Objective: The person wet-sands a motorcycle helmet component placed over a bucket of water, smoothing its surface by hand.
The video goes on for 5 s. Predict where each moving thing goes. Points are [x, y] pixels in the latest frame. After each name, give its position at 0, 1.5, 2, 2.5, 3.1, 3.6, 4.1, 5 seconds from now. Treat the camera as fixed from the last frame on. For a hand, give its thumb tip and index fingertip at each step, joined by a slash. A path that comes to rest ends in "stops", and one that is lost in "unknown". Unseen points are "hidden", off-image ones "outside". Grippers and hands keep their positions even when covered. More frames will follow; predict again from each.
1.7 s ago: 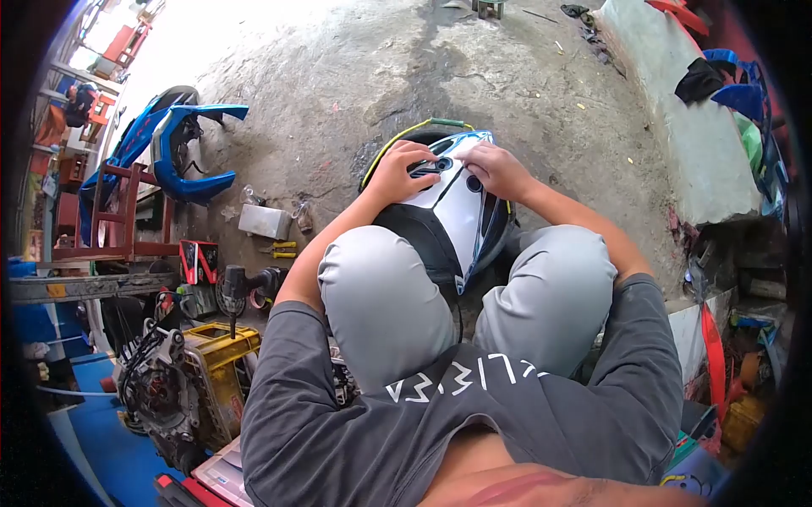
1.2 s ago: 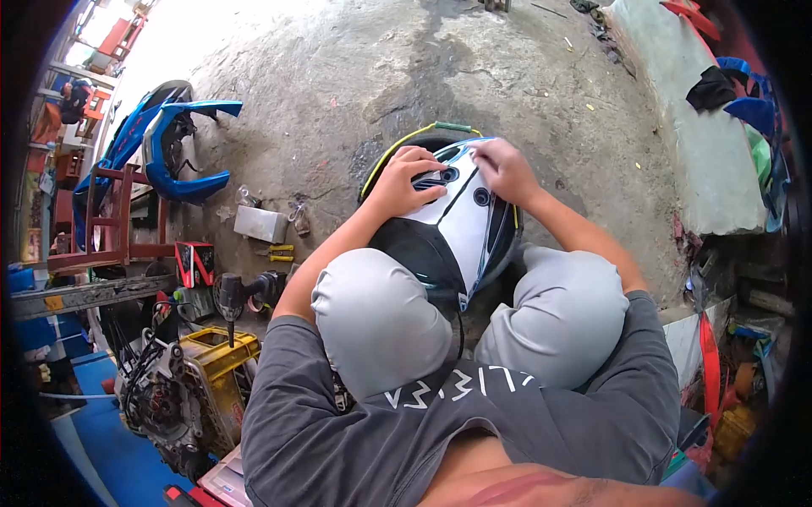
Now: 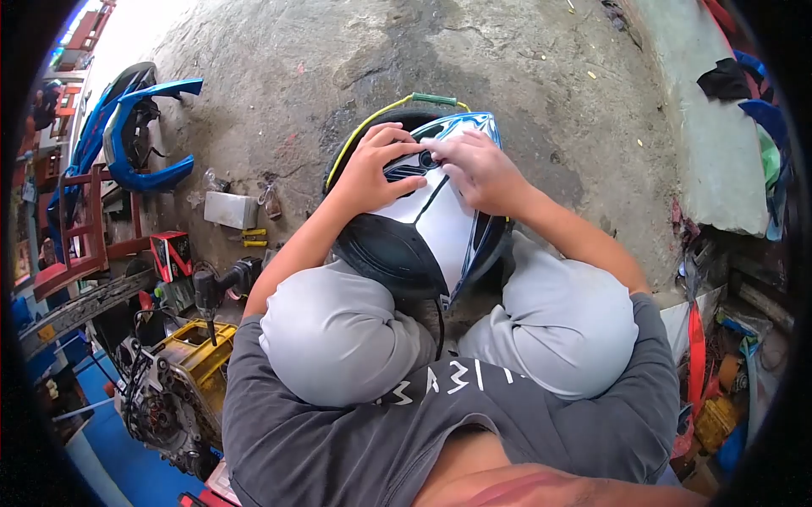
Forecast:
small piece of sandpaper: hidden [460, 153] [486, 145] [573, 141] [507, 129] hidden hidden hidden
left hand: [421, 184]/[422, 149] [420, 183]/[421, 151] [407, 201]/[414, 160] [413, 206]/[412, 149] [439, 226]/[419, 157] [428, 219]/[411, 163] [425, 214]/[410, 164] [427, 210]/[413, 160]
right hand: [450, 169]/[428, 145] [462, 159]/[445, 126] [482, 149]/[461, 118] [580, 144]/[568, 106] [495, 129]/[494, 108] [445, 179]/[441, 169] [461, 157]/[458, 150] [462, 153]/[458, 145]

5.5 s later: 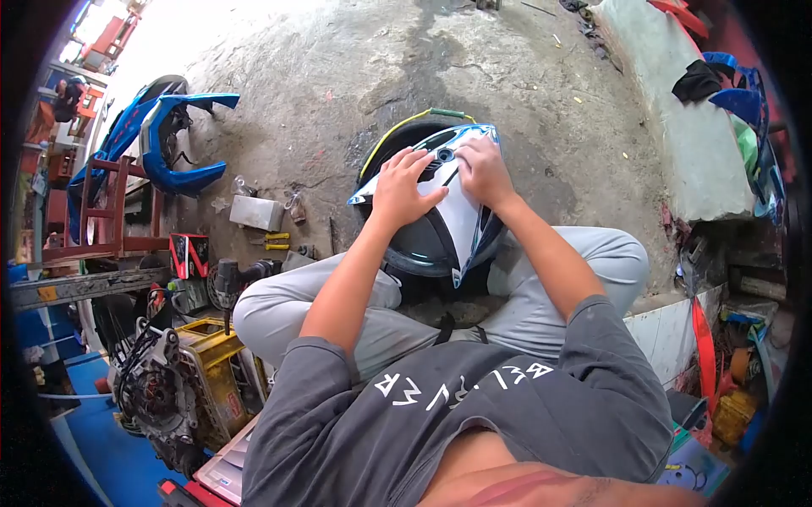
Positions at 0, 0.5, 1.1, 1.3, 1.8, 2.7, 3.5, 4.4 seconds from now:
small piece of sandpaper: [462, 158] [456, 167] [475, 153] [480, 149] [466, 172] hidden [479, 149] [476, 162]
right hand: [460, 161]/[456, 155] [456, 171]/[452, 166] [470, 158]/[467, 153] [480, 148]/[477, 143] [470, 179]/[464, 170] [473, 165]/[468, 152] [469, 158]/[473, 146] [467, 167]/[472, 154]

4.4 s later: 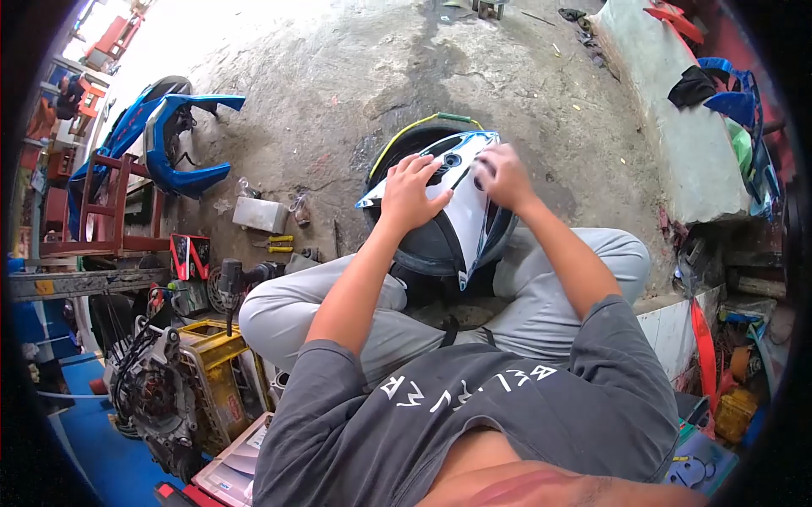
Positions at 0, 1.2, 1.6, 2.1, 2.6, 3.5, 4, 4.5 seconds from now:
small piece of sandpaper: [482, 165] hidden hidden hidden [496, 152] hidden hidden [491, 148]
right hand: [474, 169]/[478, 156] [462, 190]/[460, 172] [461, 194]/[457, 176] [477, 174]/[473, 157] [494, 157]/[492, 144] [471, 181]/[464, 166] [475, 171]/[470, 158] [489, 151]/[486, 140]

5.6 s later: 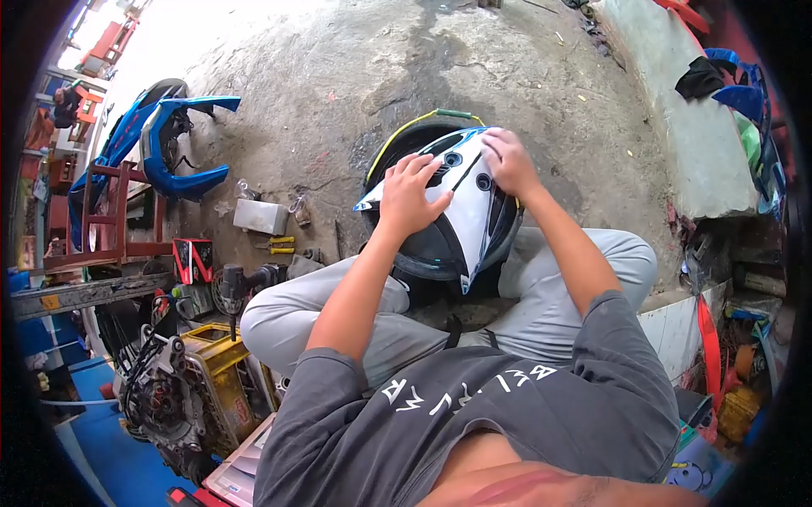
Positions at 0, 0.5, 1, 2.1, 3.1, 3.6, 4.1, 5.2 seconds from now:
small piece of sandpaper: [488, 146] [478, 156] [467, 168] hidden [491, 145] [480, 153] [467, 161] [465, 162]
right hand: [483, 149]/[482, 141] [483, 151]/[482, 146] [472, 167]/[470, 160] [478, 162]/[474, 156] [486, 149]/[482, 141] [486, 152]/[481, 143] [474, 163]/[468, 156] [490, 150]/[480, 141]

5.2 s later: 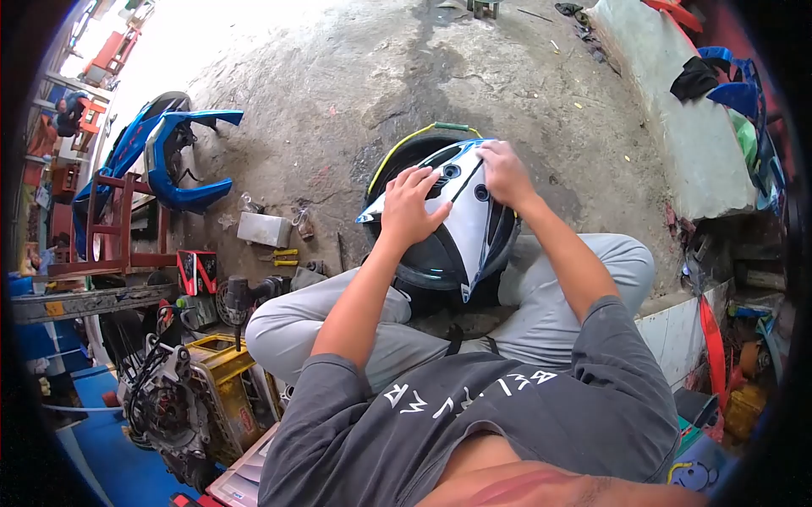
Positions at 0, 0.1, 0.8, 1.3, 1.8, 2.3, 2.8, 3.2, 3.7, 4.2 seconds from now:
small piece of sandpaper: [463, 174] [462, 174] [463, 173] [463, 173] [462, 174] [460, 175] [458, 177] [459, 174] [476, 162] [491, 150]
right hand: [487, 161]/[477, 153] [474, 180]/[462, 171] [489, 158]/[484, 149] [470, 177]/[461, 169] [487, 159]/[479, 149] [486, 161]/[481, 153] [469, 181]/[456, 172] [467, 178]/[457, 171] [480, 163]/[471, 156] [494, 156]/[485, 148]

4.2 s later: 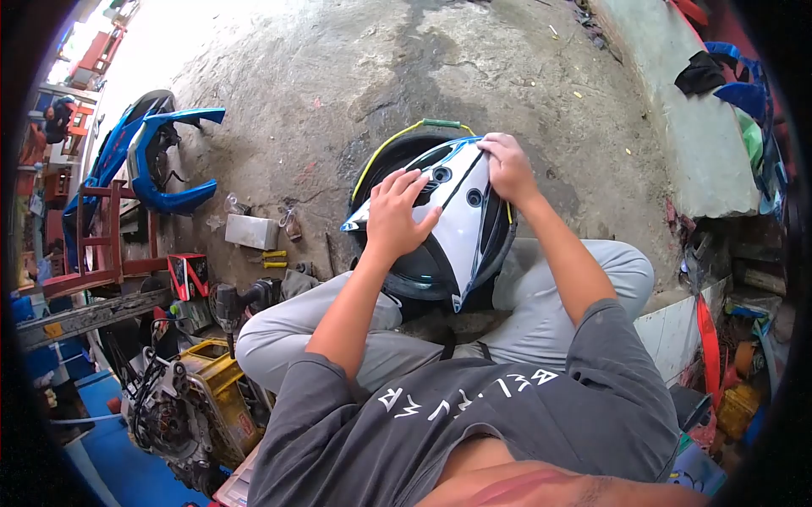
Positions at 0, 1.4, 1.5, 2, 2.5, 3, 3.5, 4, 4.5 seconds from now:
small piece of sandpaper: [485, 151] [479, 153] [478, 154] [469, 165] [459, 178] [481, 151] hidden hidden hidden
right hand: [488, 157]/[478, 148] [466, 181]/[454, 173] [486, 158]/[475, 146] [481, 166]/[470, 155] [470, 179]/[459, 171] [488, 157]/[479, 145] [474, 172]/[464, 164] [465, 188]/[452, 175] [481, 165]/[468, 155]

